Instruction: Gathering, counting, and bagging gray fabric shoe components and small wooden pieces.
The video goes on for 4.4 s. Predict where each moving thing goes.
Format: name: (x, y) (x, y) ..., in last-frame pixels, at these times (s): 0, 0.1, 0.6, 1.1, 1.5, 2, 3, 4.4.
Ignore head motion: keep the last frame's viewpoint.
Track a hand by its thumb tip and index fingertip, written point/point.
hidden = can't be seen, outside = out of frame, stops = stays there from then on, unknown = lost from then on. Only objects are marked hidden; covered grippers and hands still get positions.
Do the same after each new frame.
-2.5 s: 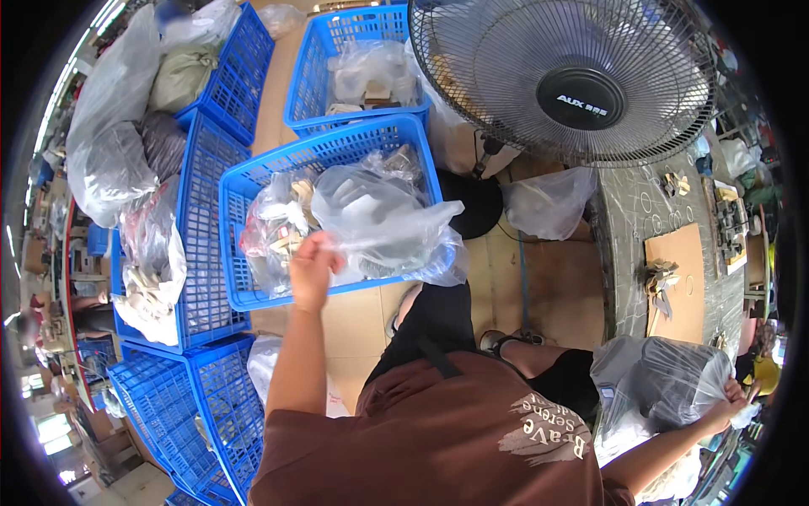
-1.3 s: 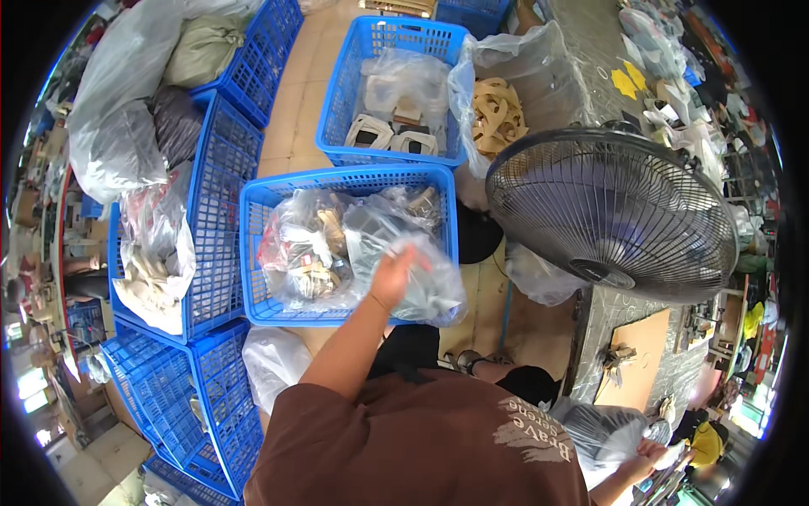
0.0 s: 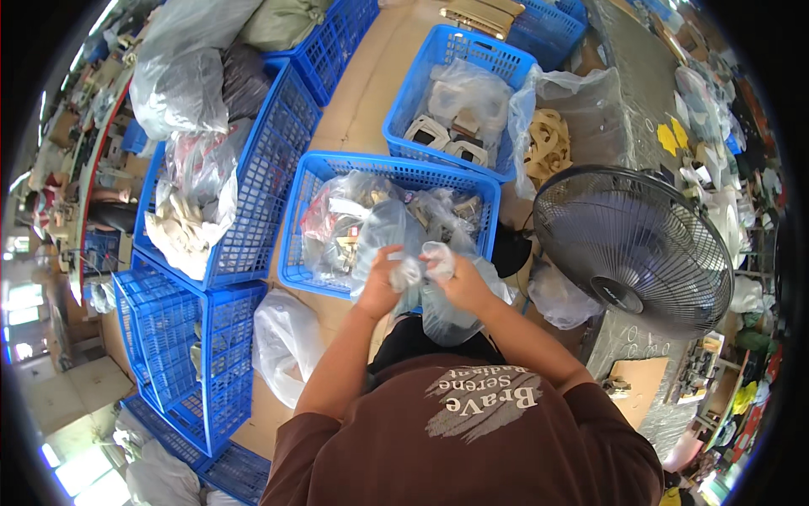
clear plastic bag of light gray fabric pieces: (389, 247) (391, 247) (435, 255) (432, 242) (442, 242) stops
clear plastic bag of dark gray fabric pieces: (453, 307) (458, 305) (369, 298) (363, 268) (369, 268) (374, 266) (377, 261) (377, 256)
left hand: (408, 279)/(410, 269) (393, 285)/(392, 276) (394, 293)/(391, 278) (404, 270)/(401, 260) (420, 262)/(426, 242) (452, 286)/(446, 251) (421, 278)/(419, 279) (401, 277)/(400, 247)
right hand: (430, 274)/(424, 261) (435, 275)/(429, 256) (372, 270)/(367, 262) (390, 279)/(386, 254) (403, 270)/(397, 263) (406, 280)/(403, 267) (407, 255)/(407, 250) (413, 276)/(414, 269)

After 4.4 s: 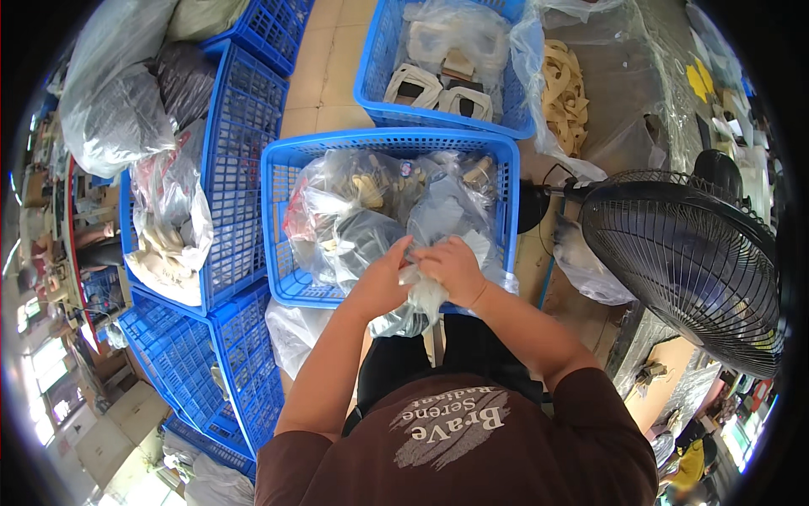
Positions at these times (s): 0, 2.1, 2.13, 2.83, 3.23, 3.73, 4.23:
clear plastic bag of dark gray fabric pieces: (377, 259) (383, 265) (383, 264) (382, 259) (382, 260) (384, 262) (393, 269)
left hand: (410, 279)/(404, 242) (420, 273)/(426, 277) (423, 275)/(428, 278) (438, 284)/(439, 265) (434, 269)/(436, 252) (439, 261)/(436, 257) (411, 273)/(409, 271)
right hand: (424, 278)/(425, 272) (426, 268)/(431, 272) (428, 270)/(433, 273) (439, 283)/(438, 274) (447, 279)/(450, 274) (447, 292)/(457, 295) (459, 275)/(455, 264)

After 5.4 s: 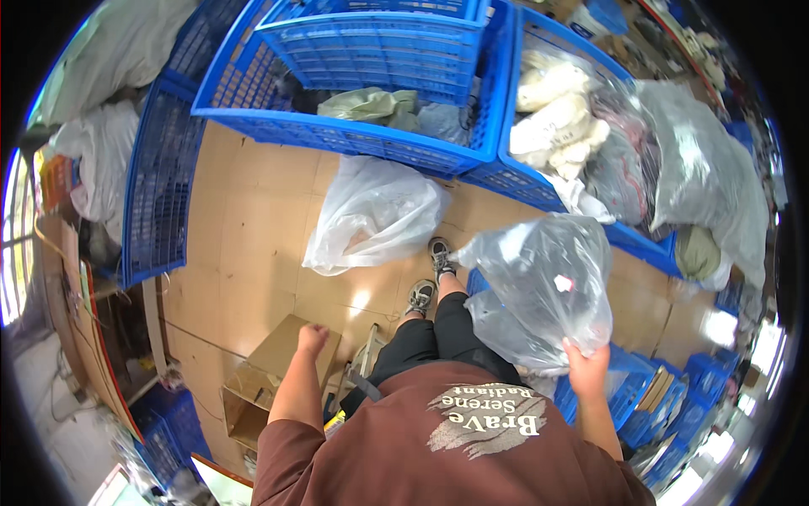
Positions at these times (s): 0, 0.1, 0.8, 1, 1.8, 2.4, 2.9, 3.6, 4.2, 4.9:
clear plastic bag of light gray fabric pieces: (508, 331) (479, 308) (357, 260) (348, 239) (385, 214) (387, 215) (442, 202) (377, 210) (355, 236) (367, 240)
clear plastic bag of dark gray fabric pieces: (546, 272) (514, 241) (347, 259) (337, 252) (374, 200) (378, 189) (415, 167) (341, 167) (350, 203) (368, 211)
large white plastic bag: (375, 213) (375, 213) (376, 196) (369, 191) (348, 196) (377, 197) (397, 190) (413, 199) (406, 228) (411, 232)
left hand: (326, 331)/(327, 336) (323, 315)/(325, 320) (319, 185)/(329, 180) (311, 167)/(324, 174) (297, 184)/(300, 180) (383, 241)/(380, 228) (442, 245)/(445, 240) (467, 261)/(466, 245) (455, 271)/(454, 270) (344, 214)/(352, 221)
right hand: (563, 345)/(577, 322) (542, 312)/(557, 288) (394, 287)/(392, 277) (386, 264)/(386, 257) (419, 198)/(418, 186) (417, 180)/(415, 162) (442, 123)/(439, 120) (375, 141)/(373, 137) (382, 204)/(383, 195) (403, 234)/(400, 223)

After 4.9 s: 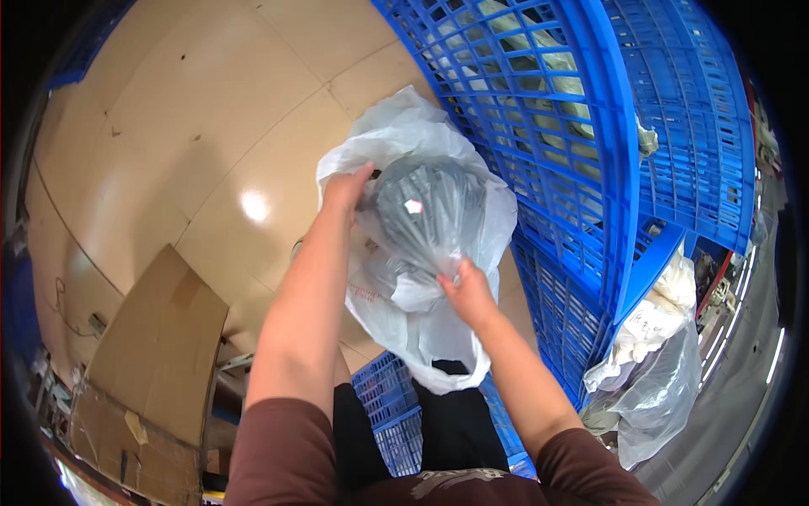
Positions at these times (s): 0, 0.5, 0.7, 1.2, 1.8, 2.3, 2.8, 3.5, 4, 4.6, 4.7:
clear plastic bag of dark gray fabric pieces: (427, 213) (441, 239) (441, 239) hidden hidden hidden hidden hidden hidden hidden hidden
large white plastic bag: (417, 240) (620, 215) (496, 221) (522, 270) hidden (673, 447) hidden (696, 323) (662, 312) (551, 261) (527, 242)
left hand: (364, 162)/(365, 180) (305, 206)/(331, 181) (278, 242)/(273, 204) (237, 269)/(242, 243) outside (376, 318)/(358, 347) (597, 370)/(593, 367) (557, 258)/(568, 252) (498, 253)/(511, 249) (443, 105)/(428, 109) (422, 62)/(404, 66)
right hand: (440, 278)/(445, 258) (387, 321)/(391, 288) (422, 401)/(419, 368) (457, 444)/(470, 437) (602, 408)/(609, 407) (527, 371)/(533, 366) (599, 420)/(606, 418) (525, 264)/(531, 247) (498, 294)/(502, 287) (445, 262)/(451, 260) (422, 272)/(429, 270)

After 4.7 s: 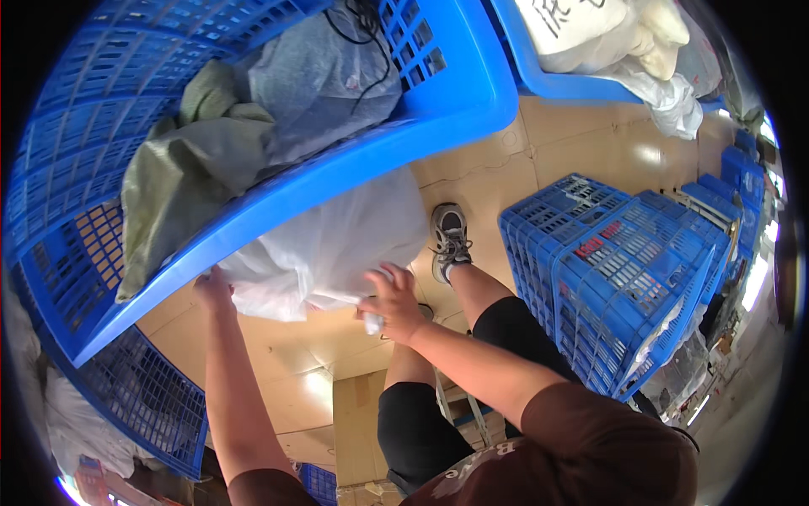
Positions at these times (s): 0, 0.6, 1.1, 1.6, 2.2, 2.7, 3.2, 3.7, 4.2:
large white plastic bag: (331, 243) (344, 228) (351, 222) (348, 224) (344, 230) (342, 223) (327, 240) stops
left hand: (213, 262)/(219, 273) (199, 272)/(205, 269) (296, 312)/(315, 286) (307, 311)/(303, 295) (317, 274)/(311, 251) (301, 246)/(290, 235) (316, 414)/(318, 413) (364, 485)/(364, 479) (529, 436)/(531, 432)
right hand: (361, 315)/(362, 309) (367, 301)/(368, 293) (304, 320)/(307, 309) (318, 309)/(319, 302) (332, 295)/(326, 274) (347, 300)/(351, 291) (469, 381)/(456, 357) unknown

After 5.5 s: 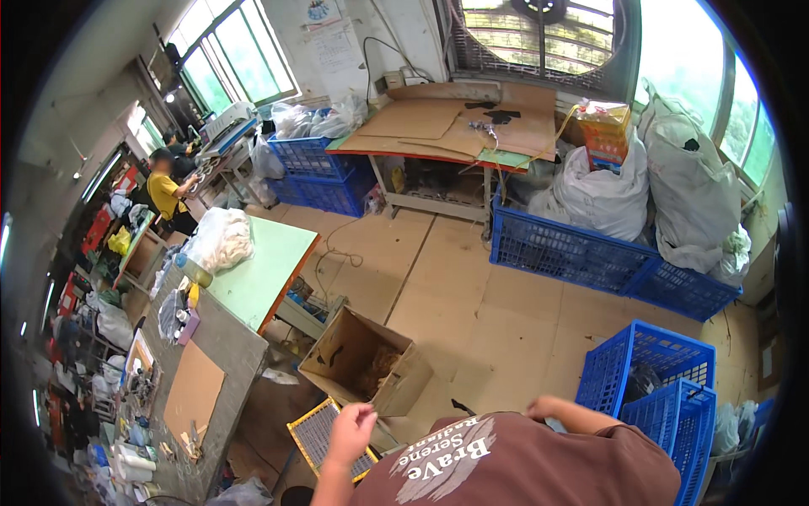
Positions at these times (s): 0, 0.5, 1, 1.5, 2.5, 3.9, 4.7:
left hand: (372, 430)/(368, 429) (384, 434)/(381, 434) (368, 417)/(364, 420) (393, 409)/(399, 421) (374, 366)/(382, 371) (302, 467)/(299, 471) outside
right hand: (521, 417)/(525, 414) (514, 394)/(519, 397) (573, 394)/(566, 411) (559, 325)/(562, 328) (485, 254)/(489, 256) (386, 347)/(391, 344) (307, 454)/(313, 457)

